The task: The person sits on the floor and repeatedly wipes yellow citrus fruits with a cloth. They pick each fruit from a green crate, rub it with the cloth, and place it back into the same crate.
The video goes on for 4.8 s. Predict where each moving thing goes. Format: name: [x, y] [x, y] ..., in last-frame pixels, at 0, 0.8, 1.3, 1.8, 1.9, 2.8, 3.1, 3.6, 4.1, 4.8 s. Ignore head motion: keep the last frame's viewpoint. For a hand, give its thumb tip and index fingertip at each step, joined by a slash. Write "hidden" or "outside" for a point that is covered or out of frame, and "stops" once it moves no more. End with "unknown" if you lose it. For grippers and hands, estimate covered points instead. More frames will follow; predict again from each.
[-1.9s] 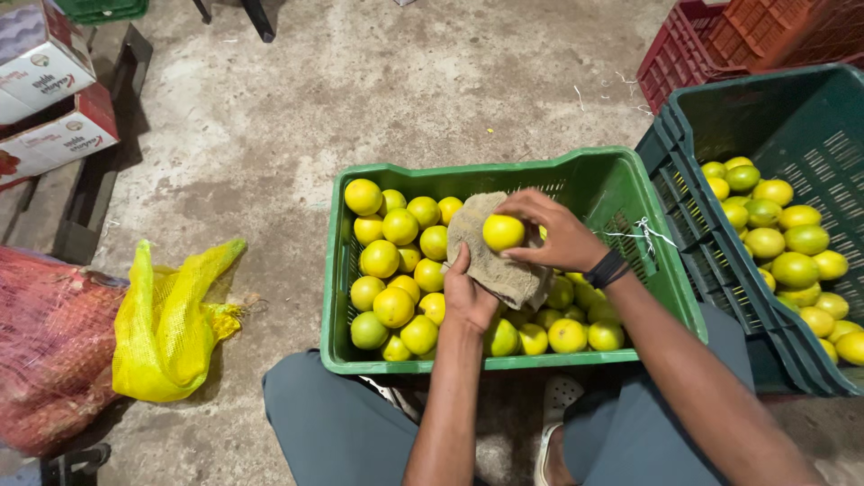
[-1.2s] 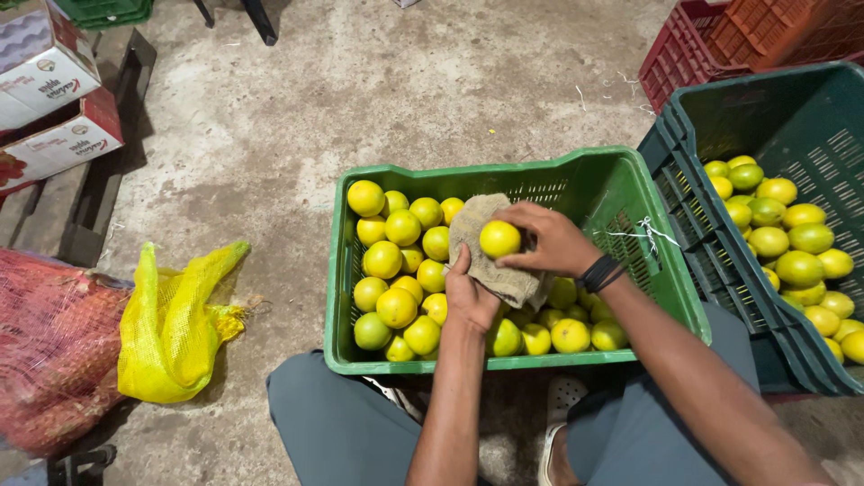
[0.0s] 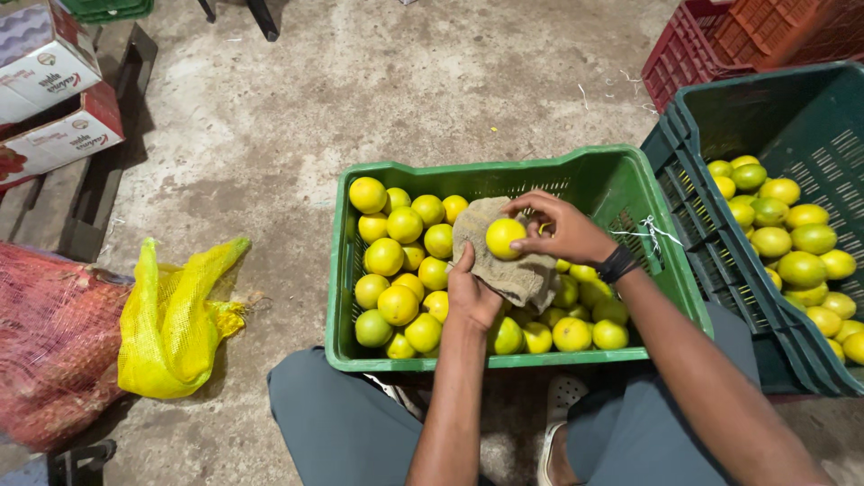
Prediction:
right hand: [512, 249]/[503, 213] [509, 264]/[505, 226] [506, 273]/[505, 227] [505, 273]/[498, 229] [501, 253]/[515, 206] [508, 274]/[510, 231] [505, 261]/[504, 211] [513, 250]/[504, 216] [509, 248]/[516, 204] [514, 252]/[513, 219]

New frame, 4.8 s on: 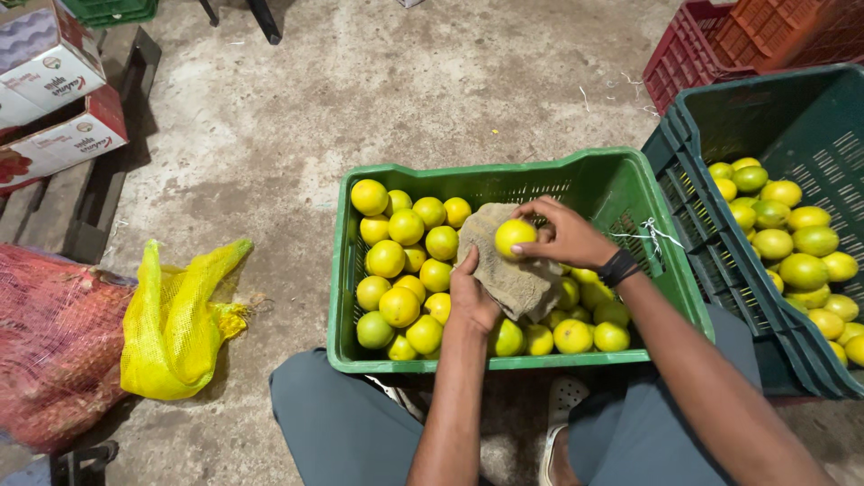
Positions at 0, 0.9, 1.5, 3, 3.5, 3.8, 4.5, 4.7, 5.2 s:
beige wiping cloth: [509, 270] [514, 255] [480, 238] [486, 259] [490, 266] [485, 238] [486, 252] [488, 262] [489, 264]
yellow citrus fruit: [516, 239] [560, 192] [809, 223] stops
yellow citrus fruit: hidden hidden hidden [502, 233] [502, 241] [497, 249] [505, 231] [499, 251] [497, 250]
left hand: [473, 247]/[503, 236] [473, 244]/[502, 234] [447, 241]/[467, 228] [464, 242]/[487, 226] [474, 244]/[495, 231] [461, 239]/[491, 227] [456, 237]/[482, 222] [459, 244]/[486, 230] [458, 244]/[486, 227]
right hand: [516, 253]/[515, 220] [553, 215]/[563, 175] [553, 249]/[559, 225] [505, 253]/[503, 215] [503, 262]/[501, 217] [508, 255]/[499, 222] [510, 253]/[508, 212] [505, 273]/[493, 234] [502, 268]/[490, 231]

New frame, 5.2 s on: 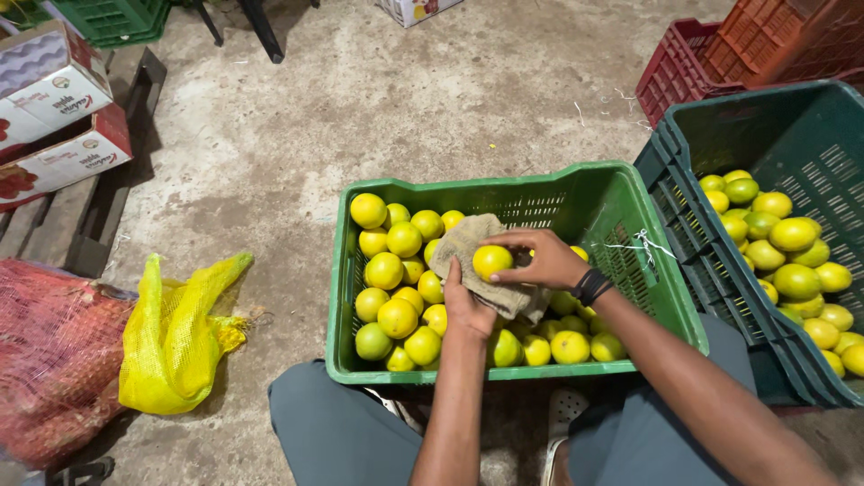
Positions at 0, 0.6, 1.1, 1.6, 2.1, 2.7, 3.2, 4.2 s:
beige wiping cloth: [485, 275] [483, 271] [482, 271] [486, 273] [486, 274] [487, 275] [486, 270] [487, 253]

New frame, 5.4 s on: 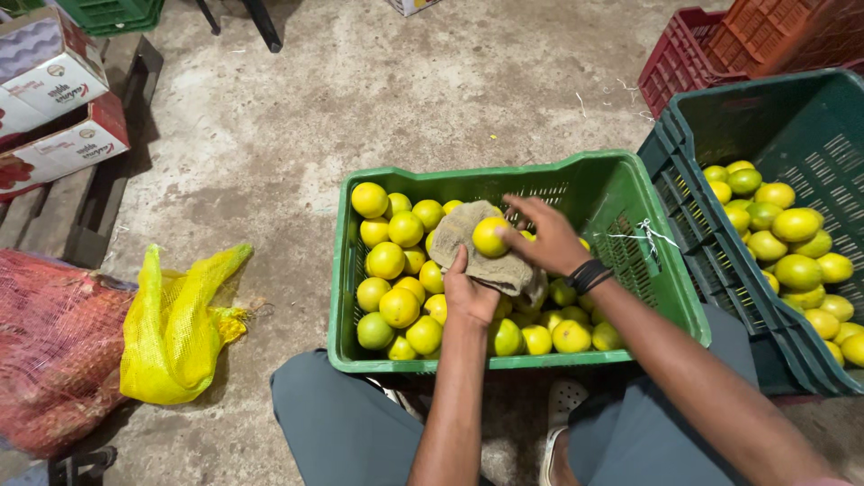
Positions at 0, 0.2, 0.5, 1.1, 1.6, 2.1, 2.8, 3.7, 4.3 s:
yellow citrus fruit: [491, 236] [509, 222] [489, 248] [510, 243] [505, 249] [508, 245] stops
right hand: [500, 242]/[504, 205] [504, 245]/[512, 201] [500, 268]/[484, 222] [507, 264]/[504, 204] [504, 270]/[496, 231] [506, 269]/[503, 227] [504, 263]/[503, 220] stops

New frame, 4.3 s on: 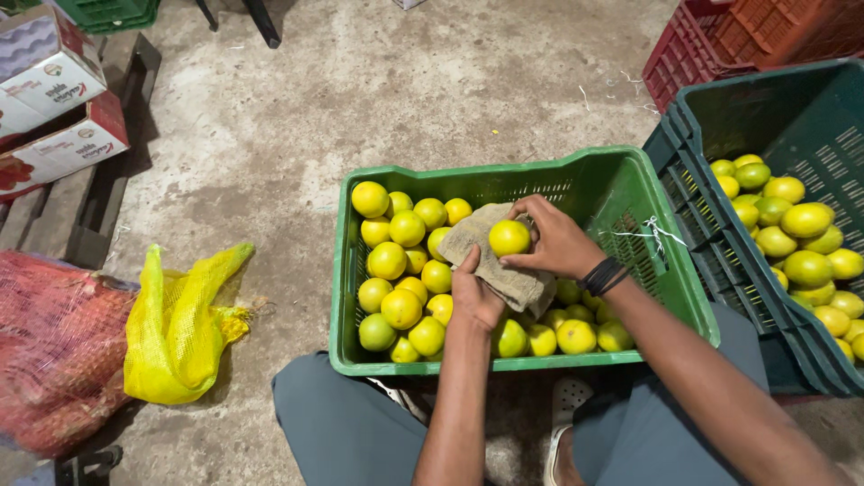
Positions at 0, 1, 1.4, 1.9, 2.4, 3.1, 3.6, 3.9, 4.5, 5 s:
beige wiping cloth: [498, 263] [500, 248] [479, 233] [473, 230] [489, 238] [485, 244] [487, 245] [492, 246] [489, 235] [491, 237]
yellow citrus fruit: [509, 239] [753, 166] [755, 221] stops
yellow-green citrus fruit: hidden hidden hidden hidden [532, 200] [495, 252] [499, 249] [507, 232] [505, 215] [508, 210]
left hand: [474, 245]/[499, 231] [467, 242]/[491, 225] [431, 242]/[462, 217] [419, 249]/[446, 217] [456, 238]/[481, 224] [460, 241]/[487, 227] [460, 241]/[485, 226] [459, 237]/[483, 222] [464, 236]/[486, 219] [465, 234]/[490, 218]
right hand: [504, 263]/[510, 218] [670, 159]/[734, 128] [538, 294]/[544, 288] [516, 345]/[532, 324] [530, 223]/[536, 184] [502, 270]/[490, 239] [508, 266]/[500, 233] [508, 256]/[502, 212] [510, 243]/[514, 200] [515, 233]/[520, 193]

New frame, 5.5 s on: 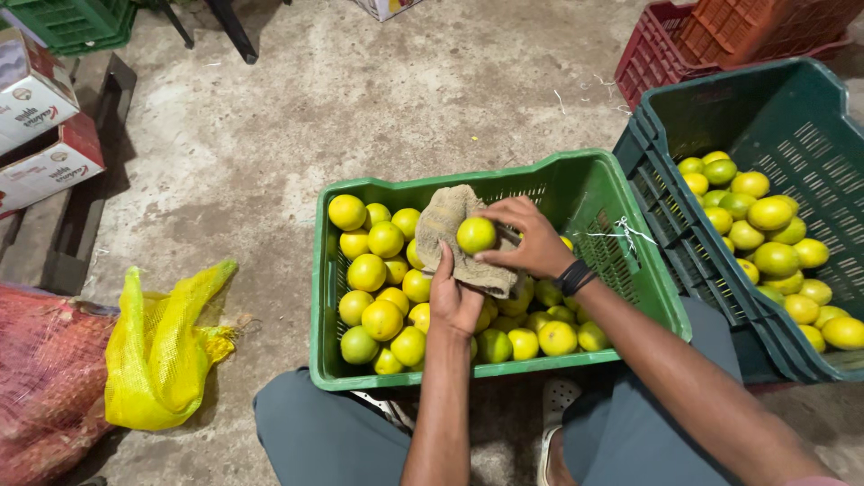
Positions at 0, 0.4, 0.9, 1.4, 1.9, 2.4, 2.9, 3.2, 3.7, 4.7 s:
right hand: [481, 261]/[477, 216] [482, 252]/[485, 207] [483, 252]/[479, 211] [480, 259]/[477, 215] [482, 251]/[484, 209] [474, 257]/[479, 213] [480, 262]/[478, 219] [481, 241]/[474, 212] [479, 253]/[474, 222] [478, 268]/[467, 231]

